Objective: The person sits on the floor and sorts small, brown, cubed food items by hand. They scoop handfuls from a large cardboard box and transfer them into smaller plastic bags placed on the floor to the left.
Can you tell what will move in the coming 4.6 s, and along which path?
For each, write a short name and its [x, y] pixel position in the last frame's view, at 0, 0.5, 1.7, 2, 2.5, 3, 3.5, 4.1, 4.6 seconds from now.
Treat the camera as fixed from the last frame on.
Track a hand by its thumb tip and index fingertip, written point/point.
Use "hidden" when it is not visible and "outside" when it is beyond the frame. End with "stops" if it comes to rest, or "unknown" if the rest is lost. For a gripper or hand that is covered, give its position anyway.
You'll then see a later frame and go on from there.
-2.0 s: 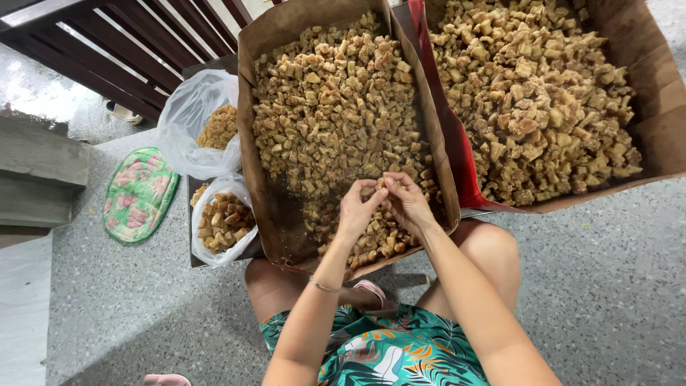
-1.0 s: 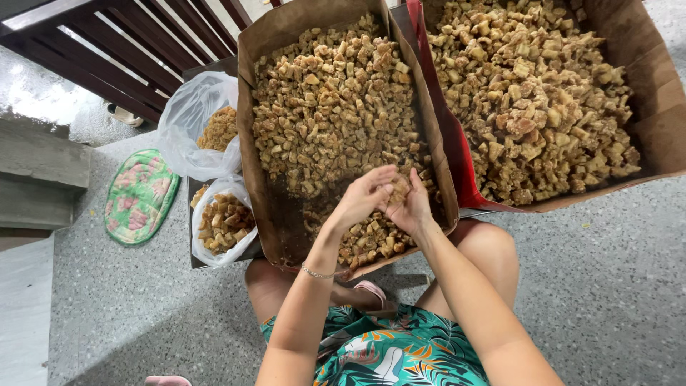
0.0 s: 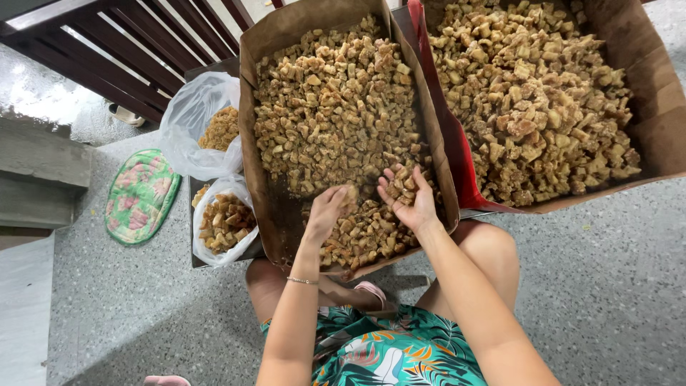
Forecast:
handful of brown food cubes: [402, 186] [396, 190] [415, 179] [408, 184] [400, 188] [402, 186] [432, 166] hidden hidden
left hand: [342, 189]/[350, 187] [377, 183]/[385, 171] [362, 217]/[367, 199] [357, 189]/[357, 184] [389, 182]/[398, 160] [374, 172]/[369, 140] [345, 204]/[345, 188] [372, 250]/[349, 210] [369, 236]/[368, 222]
right hand: [418, 167]/[398, 166] [418, 169]/[384, 168] [436, 160]/[416, 149] [427, 163]/[404, 156] [420, 164]/[390, 163] [424, 165]/[396, 157] [459, 144]/[436, 140] [524, 71]/[506, 83] [411, 177]/[410, 172]

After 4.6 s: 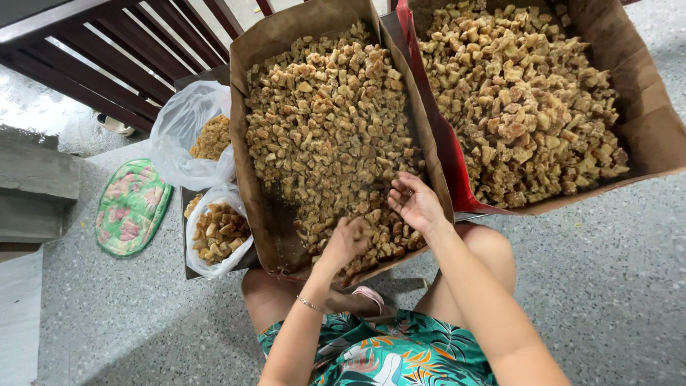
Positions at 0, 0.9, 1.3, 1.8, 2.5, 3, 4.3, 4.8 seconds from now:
handful of brown food cubes: hidden [385, 189] [403, 182] [413, 178] [415, 184] [387, 197] [423, 180] [411, 182]
left hand: [364, 239]/[362, 225] [362, 188]/[366, 171] [358, 186]/[367, 173] [368, 220]/[368, 197] [371, 212]/[371, 201] [374, 196]/[373, 181] [412, 235]/[417, 226] [366, 220]/[364, 205]
right hand: [404, 179]/[403, 174] [416, 167]/[383, 167] [432, 161]/[407, 160] [434, 165]/[420, 163] [429, 164]/[414, 162] [403, 169]/[379, 173] [440, 161]/[425, 158] [433, 163]/[416, 160]

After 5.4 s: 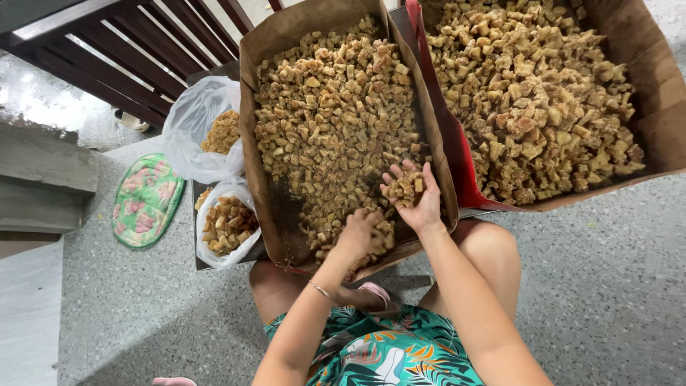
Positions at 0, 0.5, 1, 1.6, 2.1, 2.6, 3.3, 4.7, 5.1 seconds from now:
left hand: [382, 243]/[380, 213] [363, 187]/[361, 176] [364, 175]/[374, 161] [386, 179]/[393, 178] [372, 184]/[374, 170] [382, 236]/[388, 223] [392, 186]/[396, 167] [390, 226]/[395, 216] [387, 236]/[392, 224]
right hand: [429, 164]/[407, 163] [422, 166]/[394, 164] [419, 167]/[389, 162] [416, 169]/[390, 165] [435, 165]/[409, 158] [438, 164]/[416, 157] [426, 165]/[397, 159] [436, 164]/[414, 155] [435, 167]/[412, 156]

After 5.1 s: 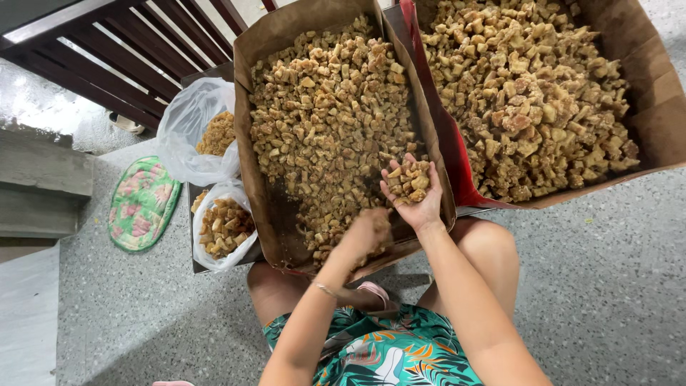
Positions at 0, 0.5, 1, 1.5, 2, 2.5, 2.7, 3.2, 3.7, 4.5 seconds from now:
handful of brown food cubes: [408, 180] [405, 182] [409, 183] [500, 118] hidden hidden hidden hidden hidden hidden
left hand: [384, 234]/[389, 222] [396, 182]/[393, 155] [366, 198]/[365, 176] [367, 239]/[363, 224] [374, 264]/[365, 228] [364, 242]/[372, 225] [365, 211]/[365, 197] [361, 183]/[371, 161] [369, 183]/[383, 157] [357, 244]/[347, 225]
right hand: [431, 164]/[409, 154] [425, 166]/[400, 154] [433, 166]/[409, 158] [541, 106]/[505, 98] [599, 54]/[591, 63] [396, 179]/[393, 176] [403, 175]/[396, 176] [411, 166]/[381, 169] [408, 166]/[380, 165] [416, 164]/[400, 164]

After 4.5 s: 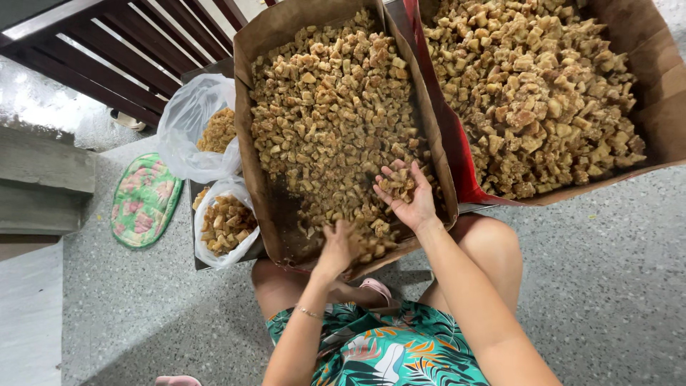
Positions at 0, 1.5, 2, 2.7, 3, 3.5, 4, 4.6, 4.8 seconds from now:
single brown food cube: hidden hidden hidden hidden [382, 181] [205, 226] hidden hidden hidden
left hand: [357, 244]/[347, 225] [362, 166]/[369, 147] [379, 168]/[391, 152] [398, 185]/[398, 178] [375, 183]/[376, 177] [204, 225]/[203, 222] [291, 208]/[300, 194] [344, 200]/[345, 187] [369, 192]/[369, 171]
right hand: [416, 164]/[399, 164] [420, 161]/[384, 161] [415, 166]/[387, 166] [420, 162]/[385, 163] [420, 163]/[394, 163] [416, 161]/[397, 166] [425, 164]/[401, 163] [423, 165]/[400, 164] [420, 165]/[393, 165]

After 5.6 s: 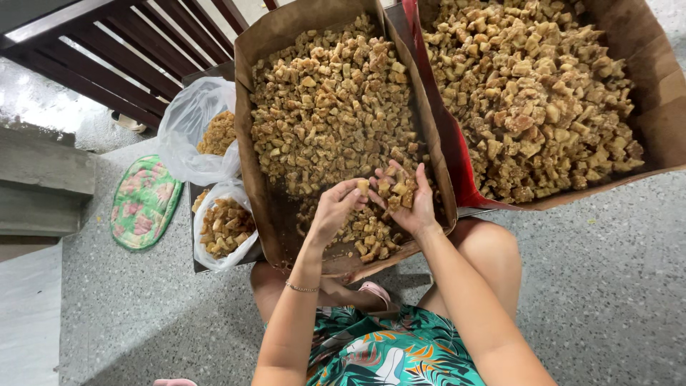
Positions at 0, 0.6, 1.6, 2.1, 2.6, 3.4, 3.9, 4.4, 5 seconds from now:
handful of brown food cubes: [398, 190] [401, 187] [423, 175] hidden hidden hidden hidden hidden hidden
handful of brown food cubes: hidden hidden hidden hidden hidden [407, 194] [416, 192] [386, 196] [390, 197]
left hand: [357, 190]/[363, 180] [353, 196]/[360, 187] [366, 201]/[368, 190] [369, 209]/[367, 190] [363, 195]/[366, 192] [376, 167]/[379, 148] [380, 189]/[386, 176] [362, 180]/[376, 177] [374, 183]/[388, 176]
right hand: [424, 164]/[392, 159] [416, 165]/[400, 161] [444, 151]/[424, 150] [602, 82]/[617, 78] [411, 172]/[408, 171] [418, 173]/[404, 177] [430, 175]/[416, 178] [411, 169]/[383, 174] [409, 166]/[376, 173]

